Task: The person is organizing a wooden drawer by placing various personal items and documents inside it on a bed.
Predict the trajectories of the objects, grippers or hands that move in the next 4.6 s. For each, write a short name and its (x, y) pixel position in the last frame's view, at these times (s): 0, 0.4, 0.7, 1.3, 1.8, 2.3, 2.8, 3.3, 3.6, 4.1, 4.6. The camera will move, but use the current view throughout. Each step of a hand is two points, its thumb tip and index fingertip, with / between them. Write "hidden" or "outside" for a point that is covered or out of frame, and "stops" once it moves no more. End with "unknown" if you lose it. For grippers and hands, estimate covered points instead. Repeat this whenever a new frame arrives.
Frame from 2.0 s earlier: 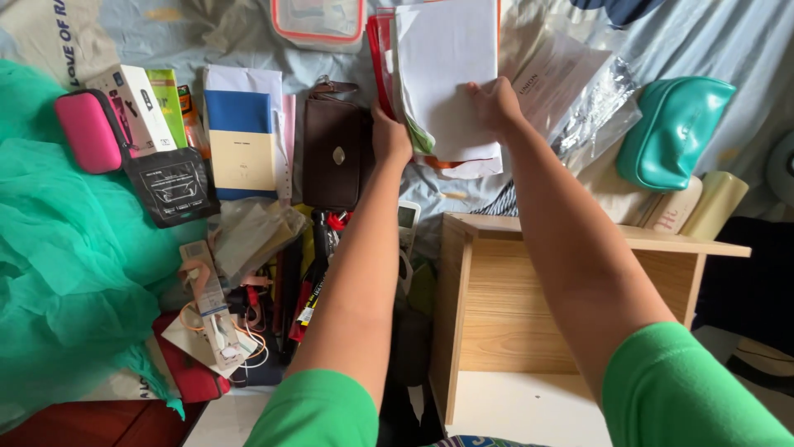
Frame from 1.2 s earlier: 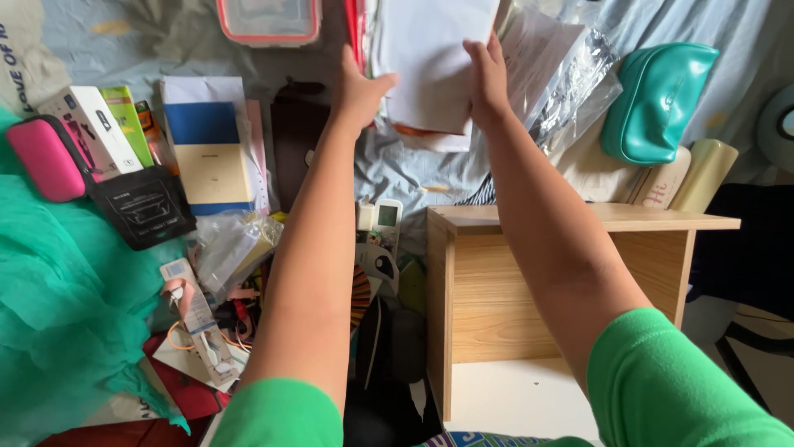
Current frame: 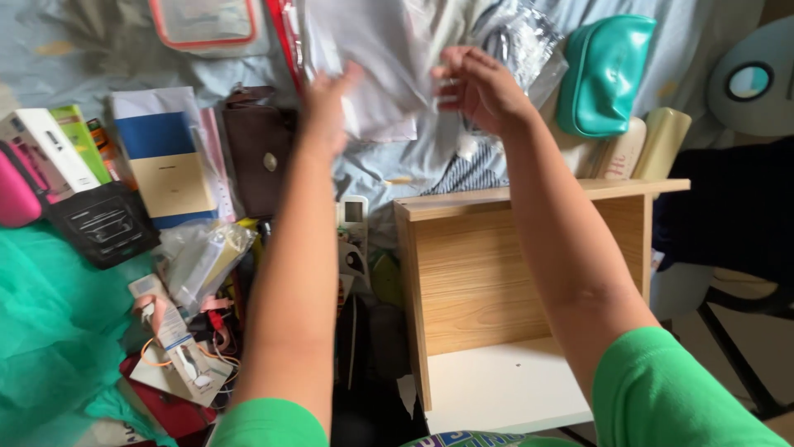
stack of papers and red folders: (351, 72) (355, 67) (390, 117) stops
document in clear plastic sleeve: (370, 62) (353, 51) (355, 73) (355, 73) hidden hidden hidden hidden hidden hidden hidden
clear plastic bag of cables: (515, 56) (505, 64) (504, 62) (458, 106) (483, 125) stops
colorful fan-patterned pack: (295, 300) (295, 300) (295, 300) (295, 300) (284, 333) (277, 383) (344, 377) (337, 358) (353, 404) (348, 372) (306, 326)
white vaccination certificate: hidden hidden hidden hidden hidden hidden (308, 306) (252, 342) (334, 363) (275, 379) (329, 360)
left hand: (359, 65)/(354, 65) (337, 48)/(296, 17) (348, 114)/(319, 88) (272, 247)/(257, 233) (274, 319)/(266, 315) (268, 358)/(261, 340) (289, 310)/(264, 292) (232, 350)/(232, 331) (313, 367)/(305, 344) (248, 387)/(251, 371) (316, 372)/(309, 355)
right hand: (456, 62)/(447, 56) (478, 91)/(513, 97) (479, 56)/(512, 43) (456, 66)/(478, 44) (356, 331)/(352, 314) (336, 353)/(329, 329) (374, 364)/(372, 350) (370, 345)/(366, 331) (365, 351)/(362, 347) (366, 348)/(369, 340) (386, 347)/(362, 337)

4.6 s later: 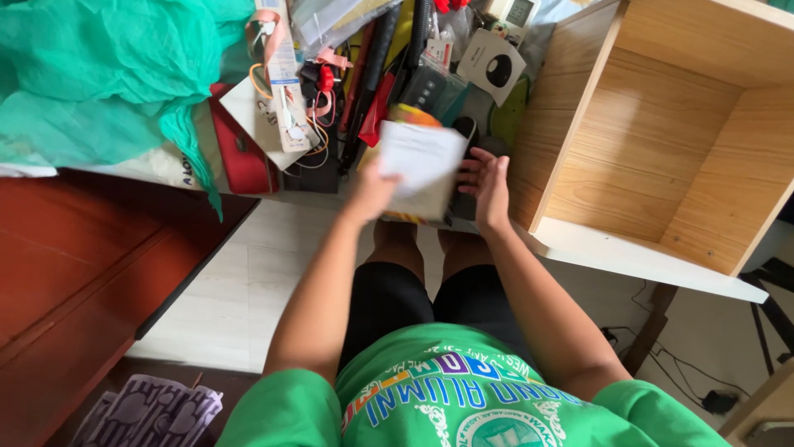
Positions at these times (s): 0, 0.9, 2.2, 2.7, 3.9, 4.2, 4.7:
colorful fan-patterned pack: (416, 119) (452, 112) (422, 179) stops
white vaccination certificate: (419, 168) (450, 156) (445, 136) stops
red toothbrush package: (284, 77) (284, 77) (392, 113) (443, 132) (351, 56) (387, 79) (379, 97)
left hand: (402, 175)/(398, 157) (435, 161)/(430, 144) (343, 163)/(377, 161) (444, 153)/(459, 145) (326, 112)/(319, 95) (347, 138)/(350, 124) (272, 94)/(249, 80)
right hand: (505, 155)/(471, 148) (469, 159)/(472, 146) (416, 104)/(411, 86) (490, 163)/(476, 160) (359, 142)/(365, 133) (358, 126)/(359, 121) (364, 130)/(367, 123)

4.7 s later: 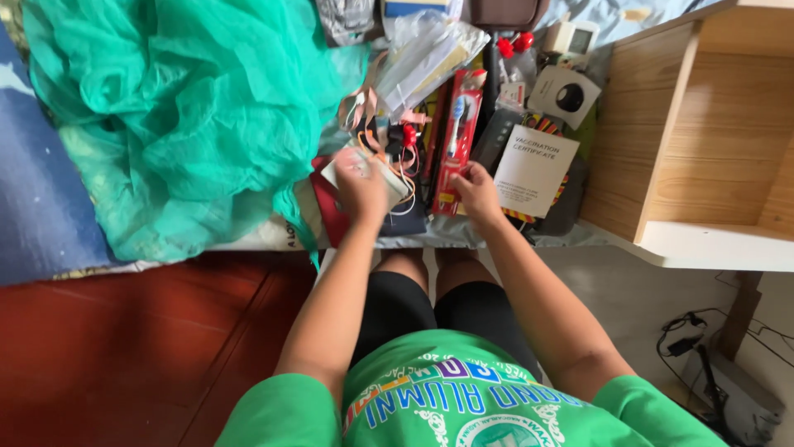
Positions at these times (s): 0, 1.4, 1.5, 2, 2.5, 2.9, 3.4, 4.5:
red toothbrush package: (459, 139) (430, 112) (421, 94) stops
small white notebook: (370, 178) (385, 161) (351, 164) (381, 185) (393, 192) (382, 187) (368, 181) (368, 181)
left hand: (369, 157)/(349, 149) (385, 169)/(366, 171) (355, 173)/(335, 172) (371, 186)/(359, 177) (401, 168)/(384, 150) outside outside outside
right hand: (451, 172)/(451, 164) (427, 191)/(431, 174) (437, 183)/(441, 167) (484, 166)/(479, 188) (528, 145)/(528, 144) outside outside outside

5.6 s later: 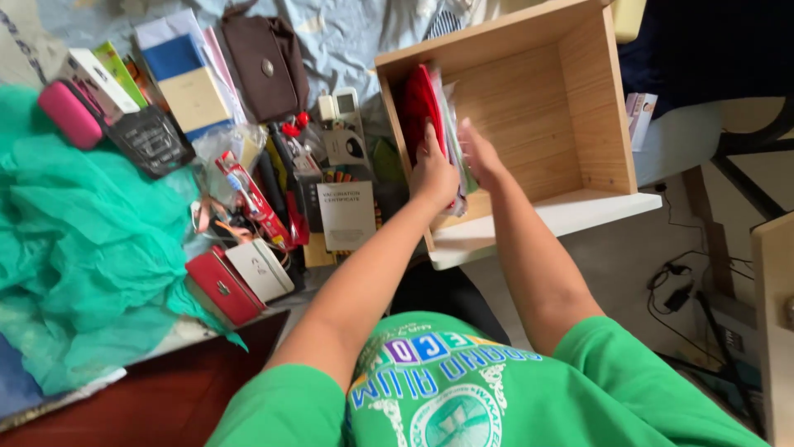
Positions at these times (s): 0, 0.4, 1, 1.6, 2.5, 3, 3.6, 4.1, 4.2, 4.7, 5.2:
stack of papers and red folders: (434, 134) (431, 134) (422, 131) stops
document in clear plastic sleeve: (450, 111) (445, 108) (437, 104) (441, 107) (441, 92) (434, 93) hidden hidden hidden hidden hidden
white vaccination certificate: (346, 215) (346, 215) (346, 215) (346, 215) (346, 215) (346, 215) (346, 215) (341, 211) (347, 209) (344, 208) (323, 241)
left hand: (449, 166)/(424, 123) (425, 157)/(408, 136) (431, 142)/(439, 134) (416, 125)/(411, 124) (427, 128)/(431, 118) (432, 148)/(425, 119) (365, 211)/(359, 184) (322, 252)/(312, 244) (329, 244)/(323, 237) (330, 224)/(317, 220) (310, 245)/(318, 236)
right hand: (456, 127)/(455, 138) (441, 150)/(426, 119) (435, 152)/(433, 131) (457, 122)/(446, 132) (440, 121)/(433, 123) (429, 128)/(420, 111) (457, 113)/(459, 100) (356, 197)/(362, 202) (363, 204)/(379, 196) (370, 212)/(382, 210) (335, 230)/(340, 226)

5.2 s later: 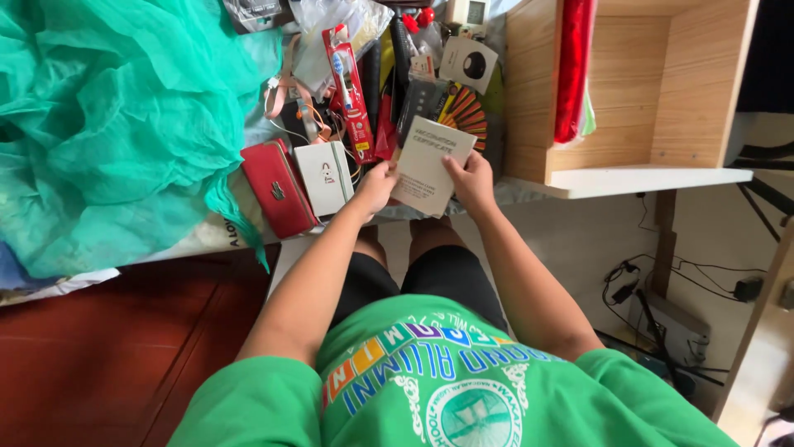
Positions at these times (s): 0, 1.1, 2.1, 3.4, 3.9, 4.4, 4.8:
stack of papers and red folders: (574, 68) (574, 68) (574, 68) (574, 68) (574, 68) (574, 68) (581, 53)
white vaccination certificate: (431, 165) (449, 139) stops
yellow folding mirror: (386, 60) (386, 60) (380, 45) (389, 44) (600, 59) (618, 54) (606, 32)
left hand: (401, 170)/(406, 163) (456, 160)/(452, 130) (396, 77)/(382, 50) outside (598, 156)/(586, 80) (588, 119)/(571, 81) (581, 102)/(573, 78)
right hand: (446, 156)/(446, 154) (568, 133)/(560, 129) (426, 137)/(422, 97) (464, 99)/(470, 51) (577, 94)/(559, 89) (593, 58)/(571, 61) (560, 47)/(522, 63)

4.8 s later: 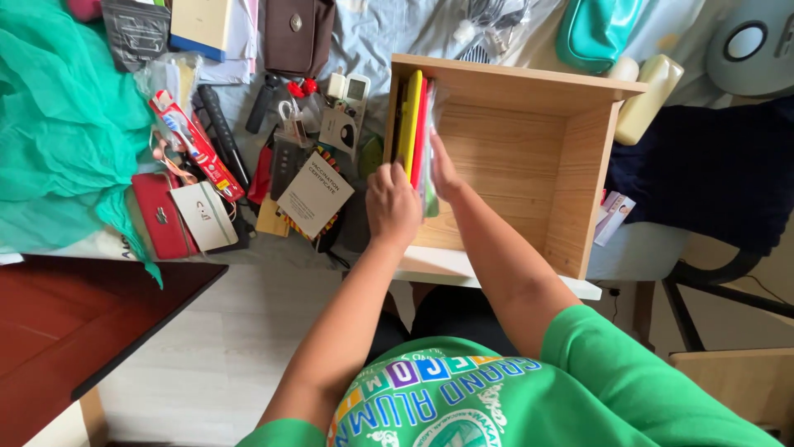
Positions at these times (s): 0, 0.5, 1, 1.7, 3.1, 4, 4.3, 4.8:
stack of papers and red folders: (426, 139) (431, 147) (439, 115) (444, 101) (430, 110) (432, 116) (440, 134) (435, 140)
document in clear plastic sleeve: hidden hidden hidden (451, 107) (436, 122) (438, 116) (442, 129) (442, 129)
yellow folding mirror: (411, 124) (410, 117) (409, 105) stops
teal zip pouch: (598, 32) (598, 32) (598, 32) (598, 32) (643, 13) (457, 139) (463, 143) (470, 139)
left hand: (410, 185)/(397, 161) (406, 155)/(394, 124) (455, 180)/(449, 139) (456, 179)/(464, 141) (434, 181)/(421, 160) (447, 184)/(450, 172) (420, 163)/(419, 136) (421, 169)/(408, 135)
right hand: (432, 130)/(404, 139) (445, 129)/(413, 129) (446, 120)/(417, 122) (482, 133)/(480, 132) (703, 33)/(666, 30) (460, 158)/(477, 126) (453, 153)/(489, 128) (462, 146)/(487, 122)

